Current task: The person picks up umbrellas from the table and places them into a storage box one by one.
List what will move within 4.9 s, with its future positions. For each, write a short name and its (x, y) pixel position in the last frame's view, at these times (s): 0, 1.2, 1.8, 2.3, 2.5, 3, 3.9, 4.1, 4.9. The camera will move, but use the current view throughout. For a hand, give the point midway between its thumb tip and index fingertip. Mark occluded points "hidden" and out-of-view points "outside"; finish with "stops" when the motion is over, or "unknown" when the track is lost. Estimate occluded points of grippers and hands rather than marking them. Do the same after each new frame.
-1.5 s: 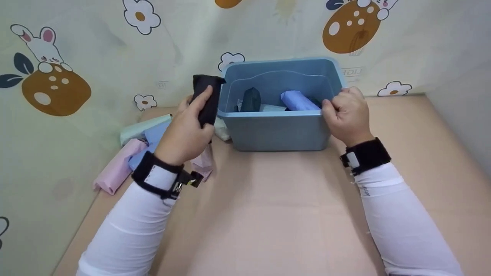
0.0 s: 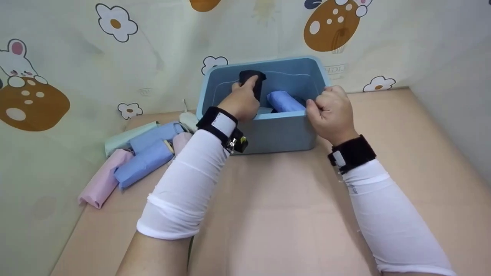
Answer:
black folded umbrella: (250, 87) (260, 99) (262, 103) (263, 104) (263, 104) (255, 103) stops
left hand: (251, 89) (256, 96) (257, 102) (257, 104) (257, 103) (257, 94) (219, 115) (203, 117) (198, 156)

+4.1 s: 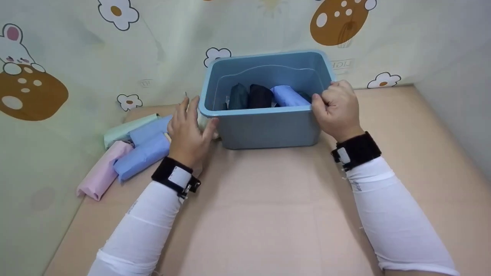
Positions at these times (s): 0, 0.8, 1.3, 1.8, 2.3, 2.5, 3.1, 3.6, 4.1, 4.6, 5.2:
pale pink folded umbrella: (183, 137) (185, 138) (185, 138) (184, 133) (180, 120) (181, 113) (190, 104) (174, 91) (191, 80) (239, 76) (268, 68)
left hand: (205, 110) (200, 150) (194, 152) (190, 139) (185, 125) (186, 121) (193, 116) (180, 103) (200, 96) (243, 95) (269, 80)

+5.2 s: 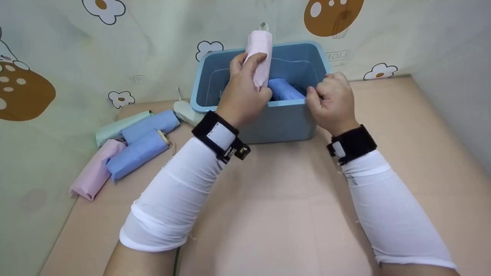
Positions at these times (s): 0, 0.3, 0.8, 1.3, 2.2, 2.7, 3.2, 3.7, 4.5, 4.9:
pale pink folded umbrella: (259, 61) (261, 61) (269, 65) (268, 67) (267, 70) (276, 81) (277, 82) (272, 82) stops
left hand: (262, 73) (266, 72) (273, 81) (271, 82) (271, 80) (269, 84) (272, 84) (273, 86) (264, 105) (254, 109)

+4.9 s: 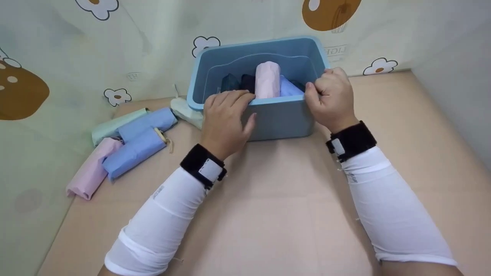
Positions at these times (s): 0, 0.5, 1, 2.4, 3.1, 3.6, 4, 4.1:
blue folded umbrella with yellow handle: (134, 153) (134, 153) (134, 153) (134, 153) (138, 148) (143, 145) (139, 114) (147, 100)
left hand: (251, 106) (250, 106) (248, 106) (239, 145) (138, 150) (134, 148) (133, 117) (140, 99)

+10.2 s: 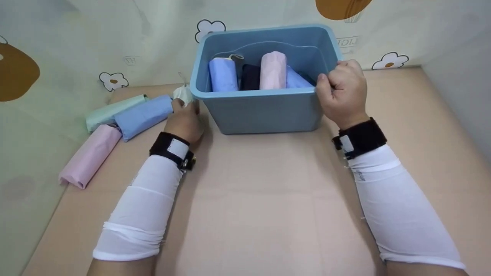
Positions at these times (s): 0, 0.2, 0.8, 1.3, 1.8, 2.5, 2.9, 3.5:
greenish-white folded umbrella: (185, 102) (184, 103) (183, 102) (181, 97) (171, 78) (178, 59) (182, 53) (182, 46)
left hand: (197, 115) (197, 114) (195, 118) (187, 113) (178, 101) (184, 90) (189, 87) (197, 84)

